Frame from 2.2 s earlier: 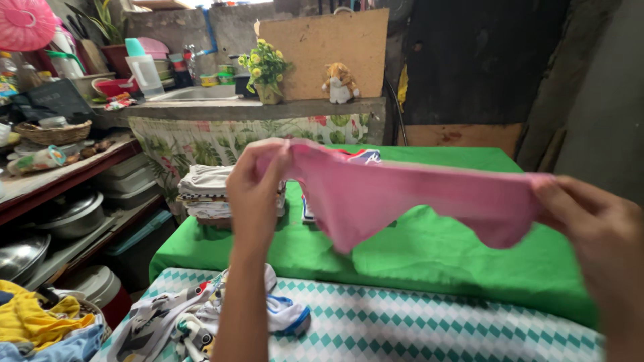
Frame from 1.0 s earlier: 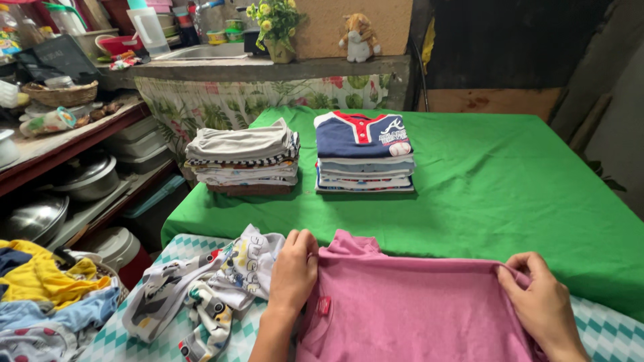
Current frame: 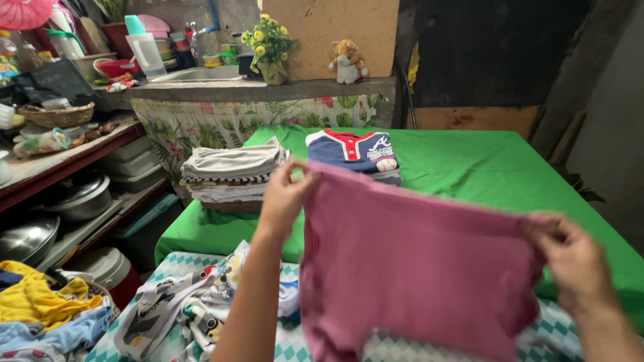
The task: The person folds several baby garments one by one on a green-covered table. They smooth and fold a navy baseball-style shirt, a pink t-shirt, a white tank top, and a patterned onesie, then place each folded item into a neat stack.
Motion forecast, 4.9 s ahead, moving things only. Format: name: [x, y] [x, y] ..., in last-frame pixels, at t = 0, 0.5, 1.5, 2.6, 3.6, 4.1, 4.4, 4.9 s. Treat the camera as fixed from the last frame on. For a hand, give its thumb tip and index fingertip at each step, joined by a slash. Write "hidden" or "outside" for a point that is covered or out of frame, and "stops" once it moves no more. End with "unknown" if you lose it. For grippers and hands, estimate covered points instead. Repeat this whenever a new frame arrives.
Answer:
pink baby t-shirt onesie: [415, 263] [430, 299] [422, 316] [421, 309] [429, 321] [428, 326] [432, 307] [425, 306]
left hand: [318, 175]/[314, 172] [316, 343]/[331, 307] [346, 236]/[333, 231] [338, 261]/[330, 260] outside outside [337, 328]/[340, 320] [318, 318]/[307, 292]
right hand: [531, 228]/[530, 218] [561, 356]/[543, 333] [477, 253]/[480, 235] [393, 297]/[393, 285] outside outside outside/[533, 360] outside/[521, 349]

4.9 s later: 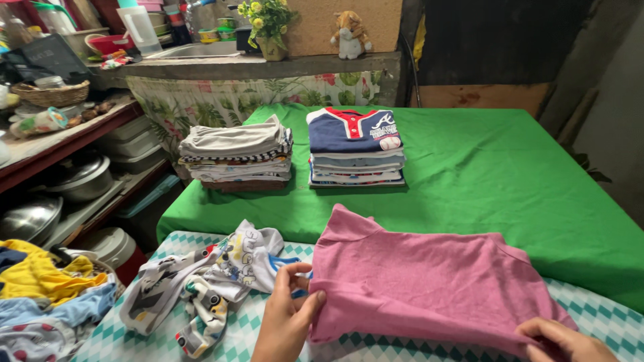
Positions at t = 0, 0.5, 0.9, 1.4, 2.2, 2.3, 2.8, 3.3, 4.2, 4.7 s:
pink baby t-shirt onesie: [428, 287] [429, 303] [439, 302] [433, 307] [424, 309] [430, 301] [427, 293] [425, 309] [443, 306] [441, 314]
left hand: [321, 297]/[310, 271] [319, 318]/[310, 302] [330, 313]/[323, 302] [326, 327]/[320, 319] [318, 262]/[312, 256] [323, 245]/[314, 237] [343, 220]/[341, 215] [325, 244]/[321, 247] [322, 235]/[311, 241] [341, 263]/[315, 250]
right hand: [527, 344]/[521, 329] outside/[517, 349] outside/[380, 357] outside outside [421, 336]/[409, 322] [496, 247]/[494, 239] [489, 269]/[492, 264] [371, 298]/[362, 277] [344, 341]/[337, 329]

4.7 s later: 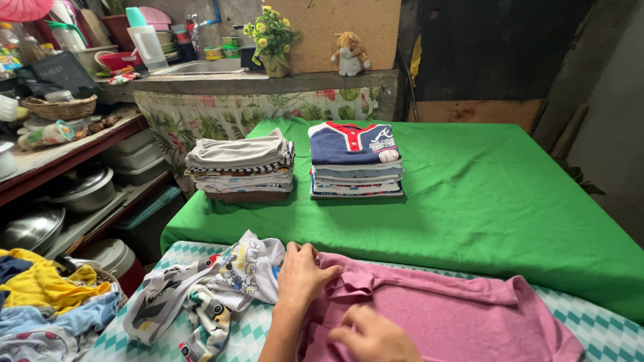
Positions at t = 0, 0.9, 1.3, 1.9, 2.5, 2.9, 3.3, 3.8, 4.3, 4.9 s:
pink baby t-shirt onesie: [438, 320] [541, 337] [547, 336] [419, 330] [412, 334] [423, 333] [421, 317] [397, 232] [394, 316] [385, 293]
left hand: [339, 270]/[313, 258] [554, 253]/[532, 234] [470, 290]/[458, 279] [370, 354]/[367, 354] [359, 331]/[336, 321] [414, 297]/[398, 290] [379, 318]/[345, 308] [359, 201]/[349, 198] [355, 341]/[328, 316] [348, 241]/[341, 244]
right hand: [343, 348]/[336, 336] outside outside/[556, 347] outside/[448, 338] outside/[509, 354] [466, 324]/[470, 310] [472, 342]/[481, 330] [433, 220]/[431, 211] outside/[449, 334] [428, 258]/[422, 260]

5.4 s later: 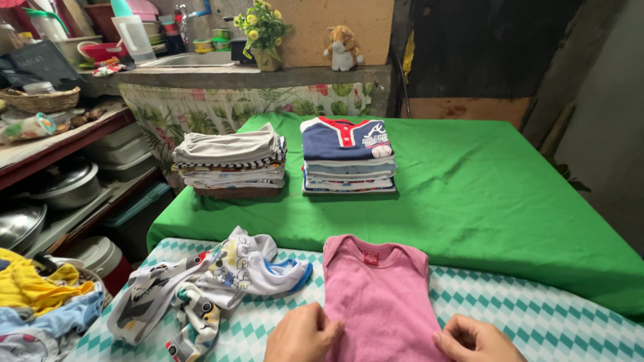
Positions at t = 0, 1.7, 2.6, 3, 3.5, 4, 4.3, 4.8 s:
pink baby t-shirt onesie: [379, 304] [375, 328] [332, 112] [332, 115] [332, 107] [333, 123] [335, 130] [332, 104]
left hand: [340, 325]/[316, 327] [304, 329]/[295, 326] [305, 133]/[295, 132] [303, 134]/[296, 134] [307, 122]/[296, 110] [325, 125]/[312, 117] [326, 130]/[317, 121] [308, 131]/[296, 139]
right hand: [436, 337]/[446, 345] [470, 335]/[477, 327] [370, 129]/[365, 127] [373, 136]/[366, 134] [368, 130]/[368, 123] [347, 125]/[352, 121] [354, 128]/[358, 122] [384, 128]/[388, 132]

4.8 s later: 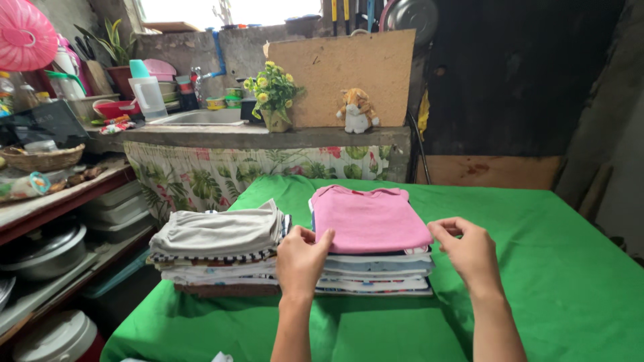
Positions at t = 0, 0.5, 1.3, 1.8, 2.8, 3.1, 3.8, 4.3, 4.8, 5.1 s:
pink baby t-shirt onesie: [368, 220] [370, 227] [374, 253] stops
white tank top with blue trim: [221, 358] [221, 358] [221, 358] outside outside outside outside outside outside outside
left hand: [328, 233]/[311, 241] [318, 240]/[309, 245] [325, 249]/[315, 231] outside outside outside outside outside outside outside
right hand: [432, 229]/[436, 231] [427, 243]/[433, 247] [400, 249]/[401, 226] outside outside outside outside outside outside outside

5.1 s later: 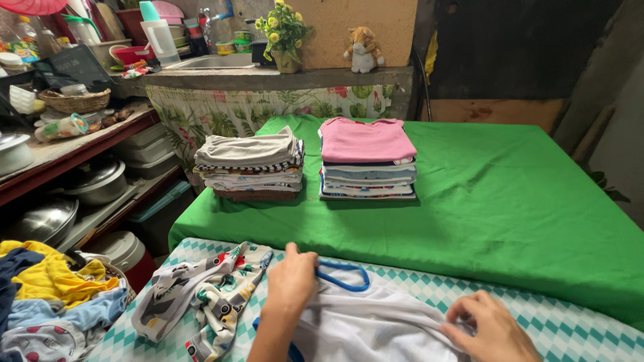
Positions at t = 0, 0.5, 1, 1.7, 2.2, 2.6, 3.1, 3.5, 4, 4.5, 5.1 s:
white tank top with blue trim: [372, 322] [344, 275] [370, 282] [384, 289] [376, 323] [374, 319] [383, 316] [374, 267] [372, 314] [370, 319] [368, 322]
left hand: [311, 267]/[316, 259] [314, 205]/[304, 197] [265, 206]/[261, 210] [276, 302]/[280, 290] [255, 318]/[273, 306] [333, 282]/[323, 278] [312, 277]/[294, 268] [291, 213]/[284, 203] [295, 335]/[293, 305] [353, 338]/[339, 328] [355, 355]/[338, 338]
right hand: [446, 318]/[456, 310] [427, 239]/[435, 213] [407, 259]/[402, 256] [481, 351]/[471, 340] [447, 361]/[438, 347] [367, 321]/[364, 281] [443, 283]/[462, 279] [472, 213]/[477, 211] [450, 330]/[460, 311] [453, 349]/[462, 338] outside/[460, 361]

